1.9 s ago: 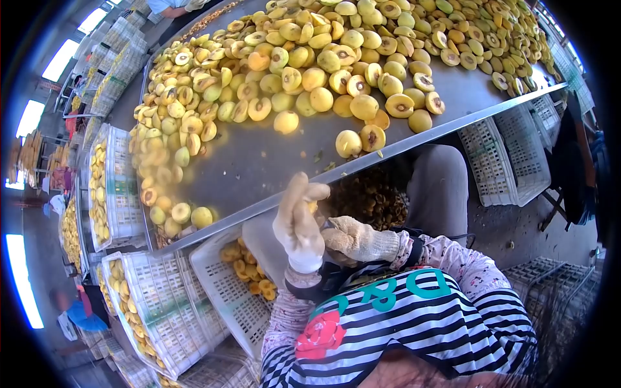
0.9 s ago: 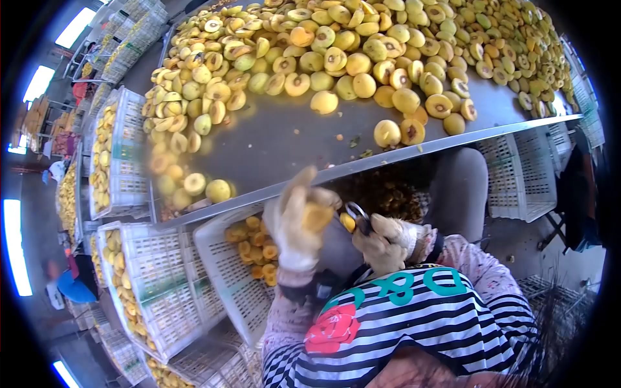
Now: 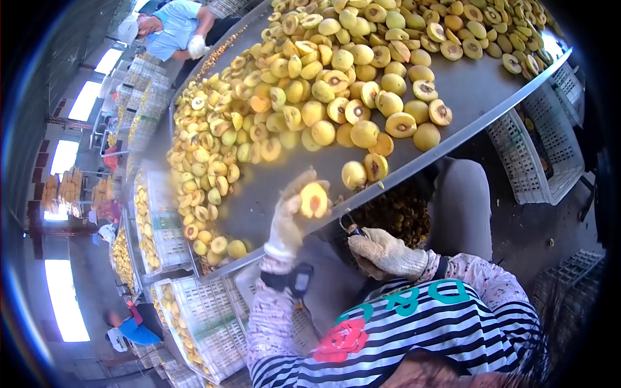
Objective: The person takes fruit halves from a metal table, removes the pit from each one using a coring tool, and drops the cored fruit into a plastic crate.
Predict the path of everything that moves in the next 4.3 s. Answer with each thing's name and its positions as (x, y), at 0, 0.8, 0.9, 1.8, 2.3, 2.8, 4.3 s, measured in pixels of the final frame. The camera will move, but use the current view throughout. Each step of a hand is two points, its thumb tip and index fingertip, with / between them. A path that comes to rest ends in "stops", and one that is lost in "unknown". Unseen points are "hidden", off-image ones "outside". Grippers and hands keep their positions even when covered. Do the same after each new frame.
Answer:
metal loop coring tool: (351, 228) (324, 274) (316, 280) (352, 230) (379, 218) (339, 249) (325, 264)
yellow peach half: (313, 201) (317, 261) (314, 268) hidden hidden hidden hidden
yellow peach half: (354, 175) (354, 175) (354, 175) (354, 175) (333, 191) (326, 235) (321, 247)
left hand: (303, 197)/(314, 176) (299, 247)/(324, 255) (295, 252)/(322, 262) (280, 251)/(281, 239) (335, 190)/(340, 169) (307, 233)/(324, 225) (303, 230)/(323, 221)
right hand: (350, 243)/(363, 260) (318, 283)/(331, 294) (315, 285)/(330, 301) (355, 236)/(360, 260) (375, 232)/(381, 254) (329, 262)/(333, 272) (329, 267)/(342, 289)

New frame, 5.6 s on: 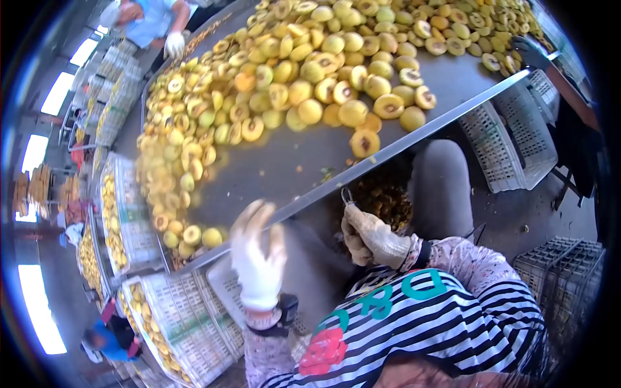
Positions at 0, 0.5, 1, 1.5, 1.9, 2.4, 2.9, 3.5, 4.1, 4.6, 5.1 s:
metal loop coring tool: (347, 199) (399, 171) (335, 219) (323, 235) (329, 239) (339, 245) (342, 203) (366, 192) (328, 242) (317, 243) (337, 238)
yellow peach half: (365, 144) (355, 141) (320, 207) (311, 225) (317, 225) (322, 217) hidden hidden hidden hidden hidden
yellow peach half: (310, 112) (310, 112) (310, 112) (310, 112) (310, 112) (310, 112) (310, 112) (304, 152) (313, 229) (304, 228) (325, 224)
greenish peach half: (296, 119) (296, 119) (296, 119) (296, 119) (296, 119) (296, 119) (296, 119) (320, 169) (313, 151) stops
left hand: (276, 225)/(269, 207) (360, 146)/(352, 129) (299, 202)/(308, 194) (293, 211)/(302, 196) (306, 212)/(325, 202) (300, 200)/(309, 187) (263, 208)/(265, 194) (307, 137)/(315, 136) (300, 224)/(314, 217) (275, 220)/(292, 212) (315, 210)/(327, 202)
right hand: (348, 208)/(349, 232) (396, 184)/(392, 201) (327, 230)/(327, 232) (315, 248)/(320, 247) (318, 251)/(330, 254) (347, 228)/(361, 264) (349, 209)/(351, 238) (369, 204)/(378, 226) (319, 252)/(326, 250) (309, 252)/(318, 263) (325, 252)/(334, 251)

